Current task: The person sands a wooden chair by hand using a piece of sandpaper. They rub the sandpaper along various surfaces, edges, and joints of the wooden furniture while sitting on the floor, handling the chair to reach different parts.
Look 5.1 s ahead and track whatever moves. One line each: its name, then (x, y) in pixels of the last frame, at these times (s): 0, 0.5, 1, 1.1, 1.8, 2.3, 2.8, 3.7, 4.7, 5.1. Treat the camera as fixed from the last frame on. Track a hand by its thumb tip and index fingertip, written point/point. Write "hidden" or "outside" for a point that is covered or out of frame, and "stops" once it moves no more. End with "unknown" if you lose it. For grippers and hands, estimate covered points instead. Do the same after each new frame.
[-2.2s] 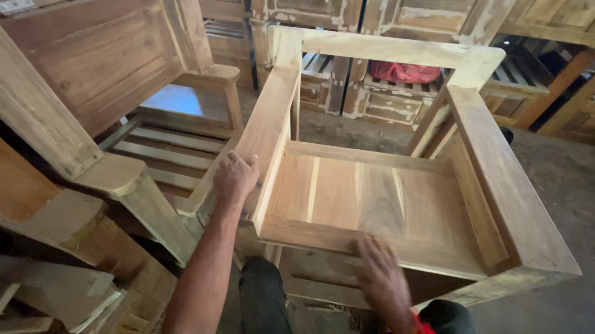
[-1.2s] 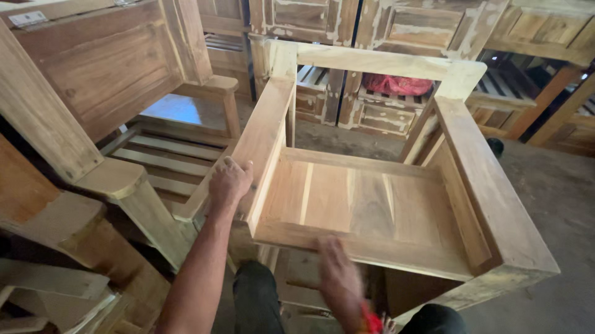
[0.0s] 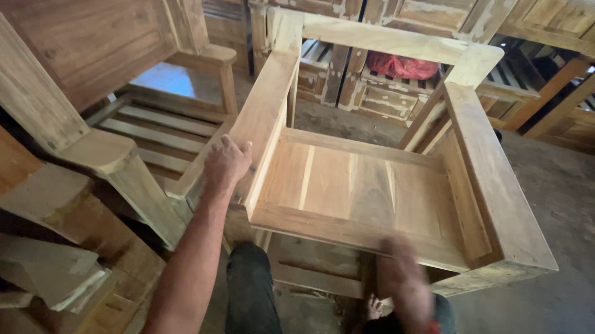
piece of brown sandpaper: (394, 247) (367, 239) (451, 258) (446, 259) (444, 256) (359, 237) (436, 251) (398, 241) (355, 232) (449, 252)
right hand: (391, 268)/(391, 248) (362, 258)/(368, 236) (434, 267)/(444, 248) (435, 267)/(438, 255) (430, 263)/(435, 246) (350, 253)/(355, 233) (424, 257)/(432, 248) (387, 253)/(397, 235) (350, 248)/(351, 226) (436, 258)/(450, 239)

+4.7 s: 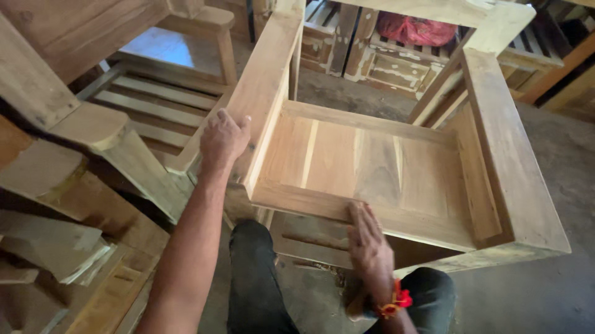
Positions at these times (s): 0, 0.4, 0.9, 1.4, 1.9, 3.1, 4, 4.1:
piece of brown sandpaper: (359, 212) (456, 233) (390, 219) (402, 222) (454, 240) (381, 217) (361, 211) (358, 212)
right hand: (353, 228)/(355, 206) (442, 238)/(458, 220) (383, 231)/(391, 212) (388, 238)/(392, 220) (437, 233)/(449, 219) (371, 233)/(378, 211) (354, 236)/(359, 207) (356, 238)/(357, 211)

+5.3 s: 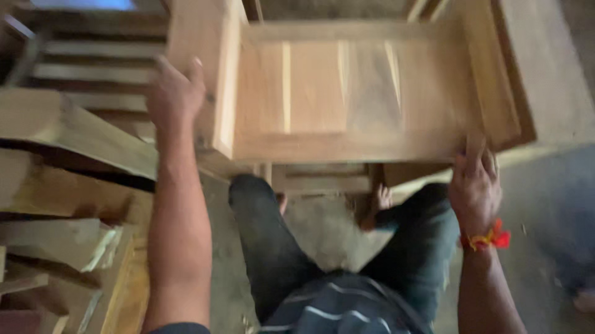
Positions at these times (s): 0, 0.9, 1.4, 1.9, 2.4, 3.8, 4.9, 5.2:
piece of brown sandpaper: (475, 148) (458, 145) (466, 147) (474, 148) (464, 145) (476, 140) (399, 145) (392, 147)
left hand: (196, 61)/(159, 58) (195, 62)/(161, 59) (200, 63)/(168, 60) (200, 62)/(167, 61) (203, 60)/(172, 58) (201, 57)/(168, 56) (196, 59)/(161, 62) (195, 63)/(166, 64)
right hand: (460, 163)/(473, 138) (438, 155)/(454, 133) (447, 153)/(462, 132) (457, 150)/(469, 127) (447, 151)/(467, 128) (456, 143)/(474, 122) (389, 163)/(397, 137) (389, 168)/(389, 140)

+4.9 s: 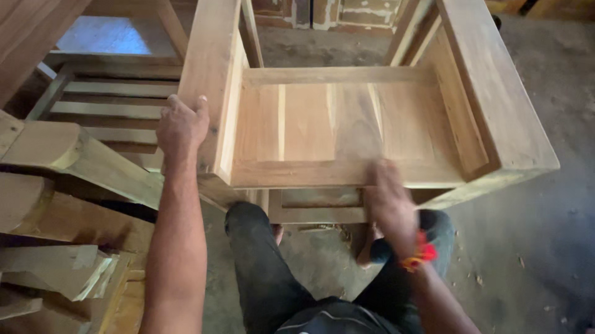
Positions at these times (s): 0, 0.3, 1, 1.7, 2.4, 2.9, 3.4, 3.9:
piece of brown sandpaper: (380, 173) (375, 175) (323, 178) (344, 176) (400, 175) (430, 175) (341, 176) (450, 180)
right hand: (372, 189)/(378, 165) (374, 194)/(372, 169) (318, 197)/(319, 170) (340, 196)/(344, 169) (387, 190)/(393, 169) (419, 189)/(427, 167) (333, 198)/(339, 172) (434, 189)/(446, 167)

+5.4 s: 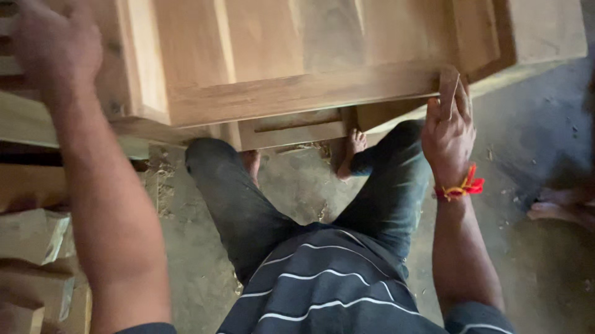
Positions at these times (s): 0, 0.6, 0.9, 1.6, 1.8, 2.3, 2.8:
piece of brown sandpaper: (450, 87) (373, 91) (447, 82) (447, 82) (433, 74) (374, 83) (328, 89)
left hand: outside outside (81, 3)/(44, 5) (72, 9)/(43, 1) (70, 6)/(49, 10) outside/(52, 11) outside
right hand: (430, 104)/(441, 73) (363, 116)/(371, 85) (422, 96)/(442, 68) (425, 98)/(438, 72) (411, 92)/(430, 63) (374, 106)/(375, 75) (320, 117)/(320, 86)

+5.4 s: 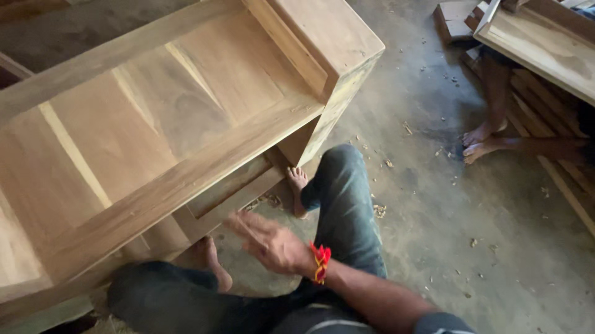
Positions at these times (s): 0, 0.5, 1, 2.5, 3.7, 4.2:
piece of brown sandpaper: (244, 224) (263, 224) (258, 241) (213, 232) (153, 198) (140, 203)
right hand: (246, 245)/(230, 215) (262, 234)/(252, 221) (263, 234)/(247, 234) (217, 241)/(202, 236) (161, 217)/(132, 203) (155, 217)/(120, 204)

